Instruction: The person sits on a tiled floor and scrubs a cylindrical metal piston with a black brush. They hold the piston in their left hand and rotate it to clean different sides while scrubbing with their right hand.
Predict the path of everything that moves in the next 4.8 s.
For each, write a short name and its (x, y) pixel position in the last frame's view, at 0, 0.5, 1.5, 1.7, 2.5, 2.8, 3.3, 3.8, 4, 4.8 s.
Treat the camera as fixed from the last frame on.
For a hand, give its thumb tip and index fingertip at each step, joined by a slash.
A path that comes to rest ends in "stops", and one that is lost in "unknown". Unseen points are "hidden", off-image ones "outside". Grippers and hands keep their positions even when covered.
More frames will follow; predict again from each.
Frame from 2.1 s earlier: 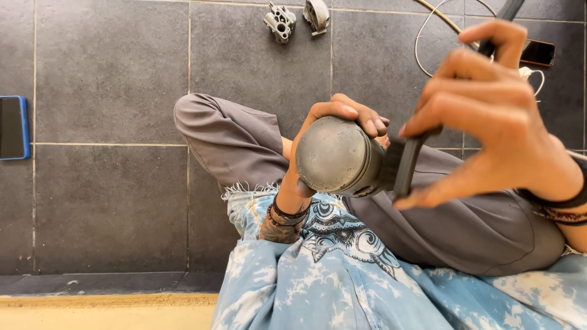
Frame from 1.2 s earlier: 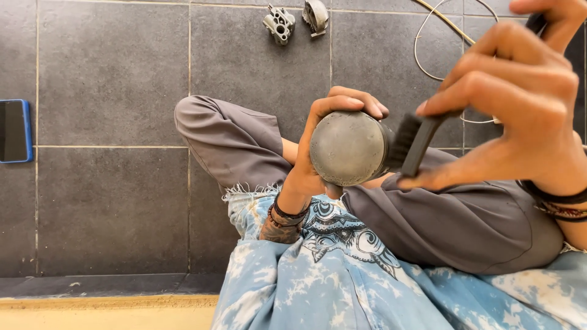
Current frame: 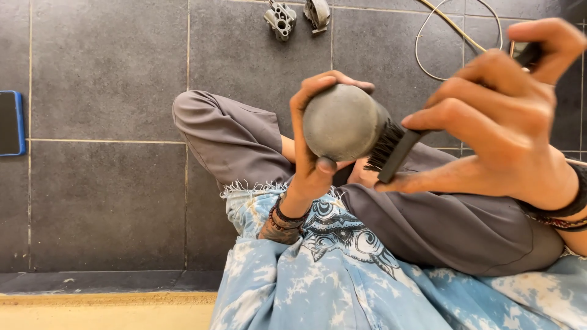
grey metal piston: (345, 123) (330, 116) (346, 121) (333, 112) (329, 112) (338, 115) (331, 116) (333, 116) (341, 117) (338, 120)
black scrubbing brush: (415, 135) (401, 123) (418, 133) (401, 124) (391, 123) (402, 129) (395, 123) (397, 125) (405, 129) (407, 134)
left hand: (325, 166)/(331, 84) (319, 162)/(312, 79) (340, 168)/(335, 82) (331, 157)/(321, 77) (327, 157)/(310, 79) (340, 159)/(322, 81) (334, 161)/(315, 80) (335, 164)/(314, 80) (347, 158)/(325, 81) (339, 170)/(324, 86)
right hand: (380, 202)/(425, 121) (366, 145)/(415, 117) (373, 196)/(431, 120) (363, 163)/(417, 115) (354, 144)/(408, 118) (360, 182)/(418, 123) (359, 164)/(412, 115) (357, 155)/(413, 121) (367, 192)/(421, 125) (374, 195)/(419, 122)

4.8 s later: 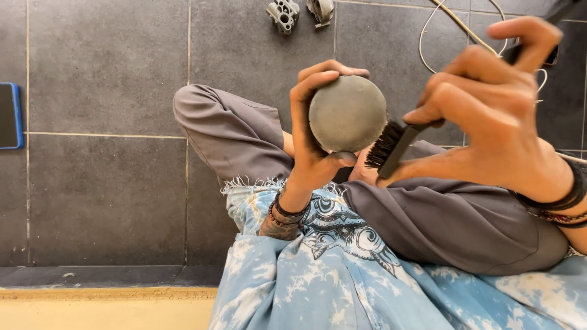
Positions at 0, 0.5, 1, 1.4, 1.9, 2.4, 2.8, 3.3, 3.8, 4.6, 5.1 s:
grey metal piston: (348, 114) (342, 110) (367, 103) (394, 93) (410, 98) (420, 102) (420, 105) (410, 116) (404, 113) (406, 122) (404, 114)
black scrubbing brush: (415, 129) (403, 119) (424, 111) (471, 112) (481, 123) (476, 116) (461, 134) (459, 141) (448, 157) (432, 156) (425, 157)
left hand: (348, 164)/(333, 78) (346, 159)/(324, 76) (362, 131)/(345, 62) (365, 107)/(382, 53) (388, 133)/(396, 71) (424, 148)/(405, 67) (435, 164)/(405, 69) (417, 183)/(406, 79) (403, 175)/(394, 74) (404, 187)/(406, 83) (406, 175)/(397, 76)
right hand: (381, 191)/(428, 117) (362, 150)/(420, 117) (389, 163)/(429, 106) (458, 129)/(466, 93) (456, 147)/(459, 121) (457, 141)/(455, 114) (439, 151)/(443, 129) (439, 150)/(448, 137) (443, 170)/(438, 157) (430, 165)/(427, 150) (422, 164)/(431, 154)

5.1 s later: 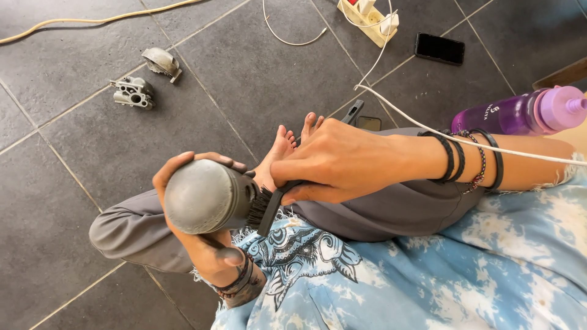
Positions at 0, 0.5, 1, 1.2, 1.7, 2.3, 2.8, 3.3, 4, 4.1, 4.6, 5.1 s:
grey metal piston: (210, 197) (220, 202) (208, 197) (222, 201) (203, 201) (168, 211) (152, 214) (158, 223) (175, 212) (166, 211) (160, 224) (140, 235)
black scrubbing brush: (285, 188) (294, 179) (285, 191) (293, 187) (296, 191) (284, 182) (254, 192) (259, 187) (274, 174) (266, 180) (262, 178) (259, 184)
left hand: (239, 264)/(190, 158) (239, 276)/(211, 161) (199, 243)/(196, 160) (211, 245)/(218, 162) (186, 251)/(205, 155) (161, 262)/(163, 163) (149, 256)/(134, 175) (148, 266)/(143, 179) (167, 253)/(162, 170) (160, 246)/(149, 171) (141, 273)/(149, 177) (151, 289)/(127, 183)
right hand: (286, 199)/(291, 180) (291, 196)/(284, 176) (288, 202)/(289, 177) (292, 204)/(292, 184) (295, 204)/(294, 184) (281, 198)/(285, 183) (252, 204)/(255, 189) (264, 206)/(262, 179) (271, 187)/(272, 165) (266, 194)/(270, 175) (258, 194)/(260, 181) (266, 194)/(252, 186)

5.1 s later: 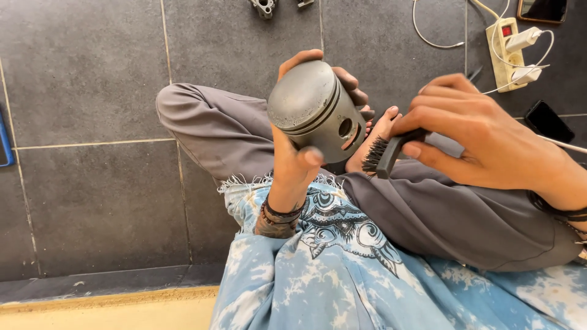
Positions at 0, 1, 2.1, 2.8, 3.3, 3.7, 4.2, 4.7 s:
grey metal piston: (316, 112) (322, 124) (323, 114) (328, 127) (319, 147) (321, 137) (323, 135) (317, 136)
black scrubbing brush: (405, 138) (391, 159) (408, 119) (417, 133) (406, 149) (420, 117) (408, 158) (416, 123)
left hand: (316, 164)/(318, 59) (349, 167)/(317, 77) (307, 143)/(341, 79) (293, 157)/(306, 44) (271, 210)/(313, 92) (289, 190)/(316, 87) (279, 185)/(317, 86) (278, 189)/(309, 88)
right hand: (407, 150)/(393, 136) (363, 208)/(398, 152) (390, 178)/(400, 122) (397, 197)/(414, 132) (392, 212)/(404, 149) (399, 175)/(422, 117) (389, 217)/(407, 154) (395, 185)/(417, 121)

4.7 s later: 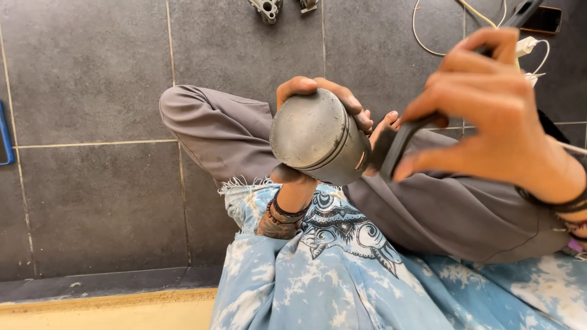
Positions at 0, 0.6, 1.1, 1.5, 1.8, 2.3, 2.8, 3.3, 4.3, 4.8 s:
grey metal piston: (319, 136) (321, 126) (337, 127) (348, 117) (358, 121) (355, 117) (335, 112) (333, 111) (340, 112) (358, 116)
black scrubbing brush: (415, 125) (408, 133) (416, 137) (423, 126) (436, 119) (428, 119) (407, 126) (401, 130) (409, 129) (425, 126)
left hand: (280, 187)/(312, 89) (309, 173)/(308, 81) (334, 177)/(328, 84) (342, 160)/(341, 76) (349, 160)/(353, 76) (354, 152)/(348, 73) (331, 152)/(325, 71) (335, 151)/(322, 71) (334, 151)/(332, 70) (358, 146)/(349, 73)
right hand: (394, 185)/(415, 123) (385, 189)/(410, 127) (390, 198)/(423, 128) (394, 188)/(426, 118) (407, 183)/(438, 110) (406, 181)/(431, 112) (380, 170)/(414, 124) (379, 173)/(406, 128) (385, 178)/(418, 129) (397, 186)/(432, 121)

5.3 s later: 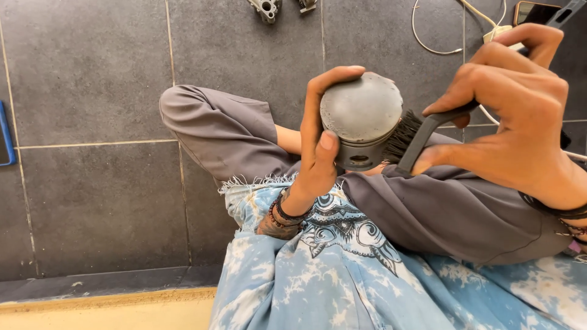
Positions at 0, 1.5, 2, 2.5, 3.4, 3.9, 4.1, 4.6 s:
grey metal piston: (361, 117) (352, 118) (357, 114) (355, 114) (355, 105) (348, 109) stops
black scrubbing brush: (438, 118) (442, 107) (428, 133) (446, 103) (419, 133) (444, 103) (414, 140) (439, 112)
left hand: (327, 130)/(353, 74) (353, 164)/(355, 70) (358, 161)/(357, 70) (354, 161)/(355, 69) (350, 147)/(335, 70) (355, 158)/(318, 83) (356, 157)/(322, 85) (350, 157)/(322, 83)
right hand: (412, 180)/(438, 113) (396, 155)/(442, 98) (399, 187)/(437, 125) (406, 151)/(453, 97) (393, 193)/(436, 121) (406, 151)/(452, 93) (386, 190)/(427, 130) (407, 170)/(450, 102)

